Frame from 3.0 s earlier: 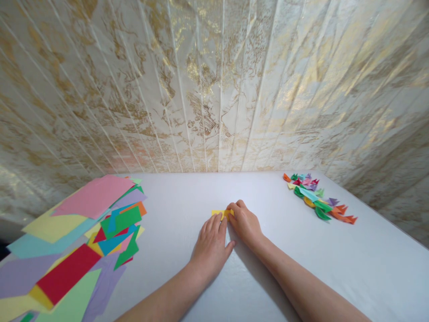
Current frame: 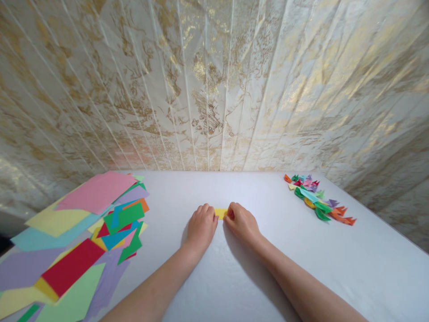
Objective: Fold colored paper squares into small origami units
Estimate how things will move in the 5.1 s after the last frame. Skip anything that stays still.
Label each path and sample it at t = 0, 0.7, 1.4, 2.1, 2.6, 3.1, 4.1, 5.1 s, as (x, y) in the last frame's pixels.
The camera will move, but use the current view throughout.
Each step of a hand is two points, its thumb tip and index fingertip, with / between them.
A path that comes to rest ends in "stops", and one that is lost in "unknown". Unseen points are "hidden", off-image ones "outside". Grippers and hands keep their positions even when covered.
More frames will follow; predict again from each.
left hand: (215, 216)/(215, 219) (215, 217)/(214, 218) (220, 219)/(218, 210) (215, 210)/(212, 199) (217, 205)/(212, 200) (220, 207)/(218, 213) (222, 211)/(224, 216) (222, 210)/(225, 213)
right hand: (230, 215)/(230, 216) (233, 215)/(229, 216) (238, 214)/(233, 207) (232, 214)/(231, 215) (229, 207)/(226, 199) (225, 213)/(223, 217) (226, 208)/(230, 216) (227, 209)/(230, 217)

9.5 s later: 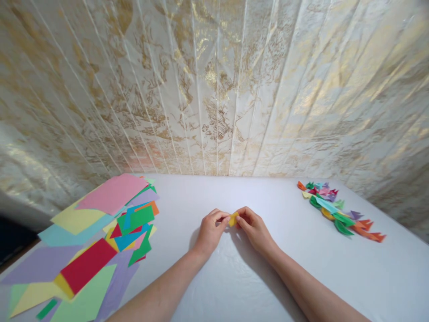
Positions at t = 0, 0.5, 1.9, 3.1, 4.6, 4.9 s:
left hand: (229, 218)/(233, 219) (228, 217)/(232, 219) (229, 219)/(234, 222) (229, 217)/(231, 222) (233, 219)/(228, 227) (232, 218)/(228, 225)

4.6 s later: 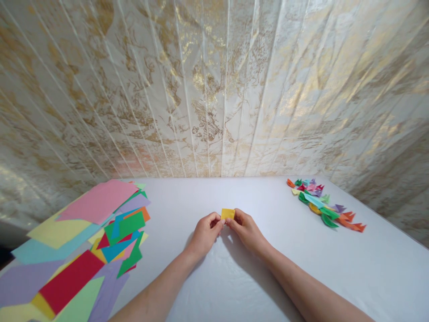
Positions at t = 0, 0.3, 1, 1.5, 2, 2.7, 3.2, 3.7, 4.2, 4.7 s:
small yellow paper: (228, 215) (227, 214) (224, 220) (227, 224) (226, 227) (226, 232) (226, 228) (224, 228) (220, 222) (218, 225)
left hand: (226, 220)/(222, 228) (225, 219)/(221, 227) (225, 221)/(223, 227) (227, 223)/(223, 229) (227, 223)/(225, 230) (225, 224)/(225, 227) (224, 223)/(224, 226) (225, 223)/(225, 228) (218, 215)/(215, 220) (222, 223)/(223, 227)

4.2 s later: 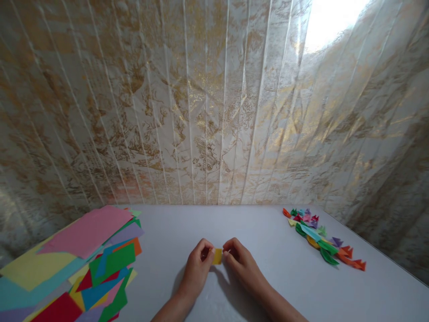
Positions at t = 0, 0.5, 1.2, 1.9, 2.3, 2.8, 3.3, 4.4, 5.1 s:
small yellow paper: (217, 257) (215, 261) (221, 262) (221, 261) (222, 263) (221, 262) (220, 259) stops
left hand: (215, 248)/(212, 255) (219, 258)/(220, 263) (215, 257)/(217, 261) (214, 256)/(218, 256) (220, 257)/(221, 263) (218, 255)/(218, 262) (218, 253)/(219, 256) (215, 250)/(217, 251) (215, 249)/(217, 251)
right hand: (229, 252)/(227, 254) (224, 259)/(225, 264) (230, 259)/(228, 263) (230, 259)/(229, 263) (227, 259)/(226, 262) (227, 254)/(226, 259) (226, 253)/(227, 261) (228, 259)/(220, 253) (229, 261)/(220, 252)

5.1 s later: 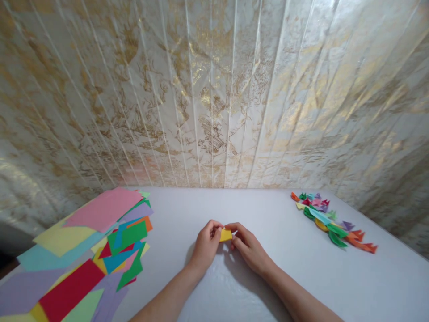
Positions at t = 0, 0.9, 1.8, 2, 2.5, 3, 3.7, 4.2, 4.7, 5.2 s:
left hand: (222, 228)/(223, 230) (221, 229)/(222, 230) (220, 227)/(221, 229) (221, 228)/(223, 231) (229, 232)/(229, 230) (225, 231)/(225, 234) (222, 235)/(224, 226) (221, 235)/(227, 226) stops
right hand: (235, 240)/(226, 231) (234, 243)/(225, 232) (231, 244)/(223, 231) (232, 243)/(224, 234) (235, 232)/(233, 240) (232, 231)/(234, 239) (234, 228)/(234, 237) stops

